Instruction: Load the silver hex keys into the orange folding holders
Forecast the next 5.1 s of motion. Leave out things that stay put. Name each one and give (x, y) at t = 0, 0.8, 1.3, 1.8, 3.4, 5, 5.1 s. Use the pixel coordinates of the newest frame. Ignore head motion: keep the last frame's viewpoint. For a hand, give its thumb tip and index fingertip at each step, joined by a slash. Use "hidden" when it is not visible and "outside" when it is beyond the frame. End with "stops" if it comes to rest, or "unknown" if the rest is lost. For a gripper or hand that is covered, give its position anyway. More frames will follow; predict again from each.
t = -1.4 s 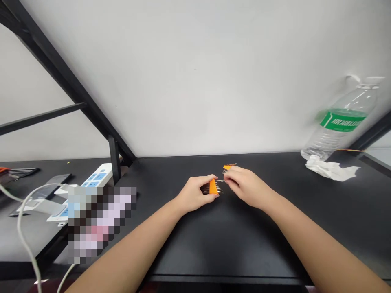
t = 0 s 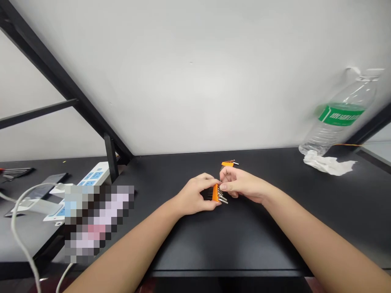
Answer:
orange hex key holder: (216, 193) (209, 183) (212, 183) (211, 185) (214, 190) (208, 182) (206, 179)
tiny silver hex key: hidden (225, 184) (220, 178) (218, 179) hidden hidden hidden
left hand: (218, 205)/(225, 190) (212, 191)/(213, 176) (214, 192)/(215, 176) (214, 192)/(216, 178) (218, 200)/(219, 182) (211, 187)/(213, 173) (207, 184)/(211, 172)
right hand: (218, 189)/(222, 182) (236, 183)/(234, 186) (230, 179)/(231, 184) (227, 178)/(229, 183) (230, 168)/(232, 169) unknown

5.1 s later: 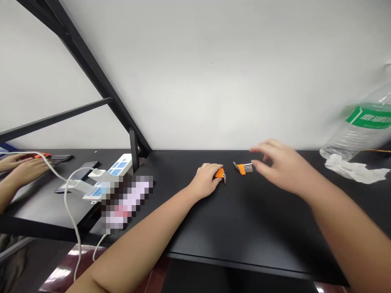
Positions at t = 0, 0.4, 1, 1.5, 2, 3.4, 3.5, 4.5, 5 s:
orange hex key holder: (220, 173) (219, 172) (214, 166) (213, 162) stops
orange hex key holder: (241, 169) (234, 168) (228, 176) (228, 180) (226, 181) stops
large silver hex key: hidden hidden hidden hidden (241, 183) (265, 178) stops
left hand: (220, 178)/(224, 167) (219, 178)/(224, 170) (221, 181)/(223, 165) (226, 187)/(227, 179) (226, 186)/(223, 180) (224, 183)/(225, 176) (225, 183)/(225, 176) (225, 184)/(224, 177) (223, 185)/(222, 177)

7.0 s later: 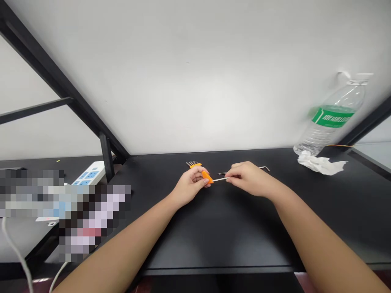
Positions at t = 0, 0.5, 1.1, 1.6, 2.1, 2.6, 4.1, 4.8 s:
large silver hex key: (221, 179) (218, 178) (214, 178) (208, 180) (208, 179) (209, 184) (206, 184) hidden
long silver hex key: (265, 168) (265, 168) (265, 168) (256, 168) (230, 172) (217, 181) (203, 180) hidden
medium silver hex key: (236, 175) (236, 175) (236, 175) (236, 175) hidden hidden hidden (221, 178)
left hand: (213, 180)/(209, 176) (211, 179)/(207, 175) (210, 180)/(204, 176) (208, 174)/(207, 165) (211, 182)/(209, 165) (213, 187)/(214, 169) (209, 185)/(212, 171) (207, 185)/(209, 173)
right hand: (229, 179)/(228, 185) (224, 184)/(220, 174) (219, 181)/(218, 185) (262, 166)/(256, 164) (238, 177)/(236, 178) (222, 180)/(222, 185) (224, 176)/(224, 179) (231, 181)/(231, 183)

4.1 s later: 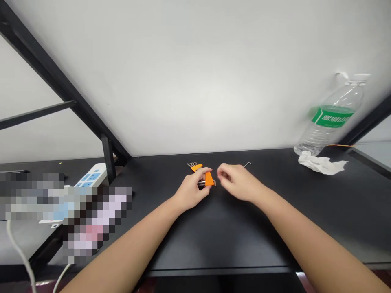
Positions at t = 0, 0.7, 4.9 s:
right hand: (225, 177)/(225, 179) (232, 182)/(231, 184) unknown

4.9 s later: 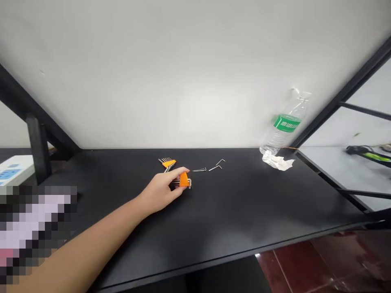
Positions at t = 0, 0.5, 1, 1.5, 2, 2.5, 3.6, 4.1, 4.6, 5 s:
orange hex key holder: (184, 179) (182, 178) (177, 176) (174, 180) (178, 185) (180, 188) (177, 184) (176, 180) (166, 174) (171, 167)
medium silver hex key: (215, 168) (215, 168) (213, 172) (212, 175) (185, 184) (186, 184) hidden hidden hidden hidden
left hand: (183, 186)/(188, 174) (183, 186)/(188, 174) (179, 186)/(183, 170) (177, 188)/(180, 175) (180, 191)/(185, 180) (179, 194)/(186, 185) (179, 190)/(184, 176) (178, 187)/(183, 172) (170, 182)/(171, 166) (176, 172)/(176, 161)

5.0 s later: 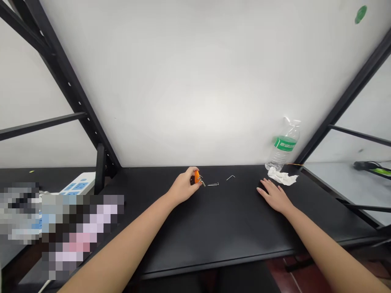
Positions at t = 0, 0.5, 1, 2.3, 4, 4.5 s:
orange hex key holder: (197, 177) (198, 178) (203, 182) (205, 185) (207, 183) (208, 184)
thin silver hex key: (230, 177) (221, 177) (211, 177) (209, 181) hidden hidden
left hand: (201, 182)/(200, 173) (199, 184)/(201, 174) (204, 187)/(205, 176) (206, 190)/(208, 180) (211, 190)/(210, 178) (210, 190)/(210, 179)
right hand: (260, 188)/(261, 181) (232, 180)/(230, 179) (217, 179)/(216, 180) (212, 181)/(210, 180) unknown

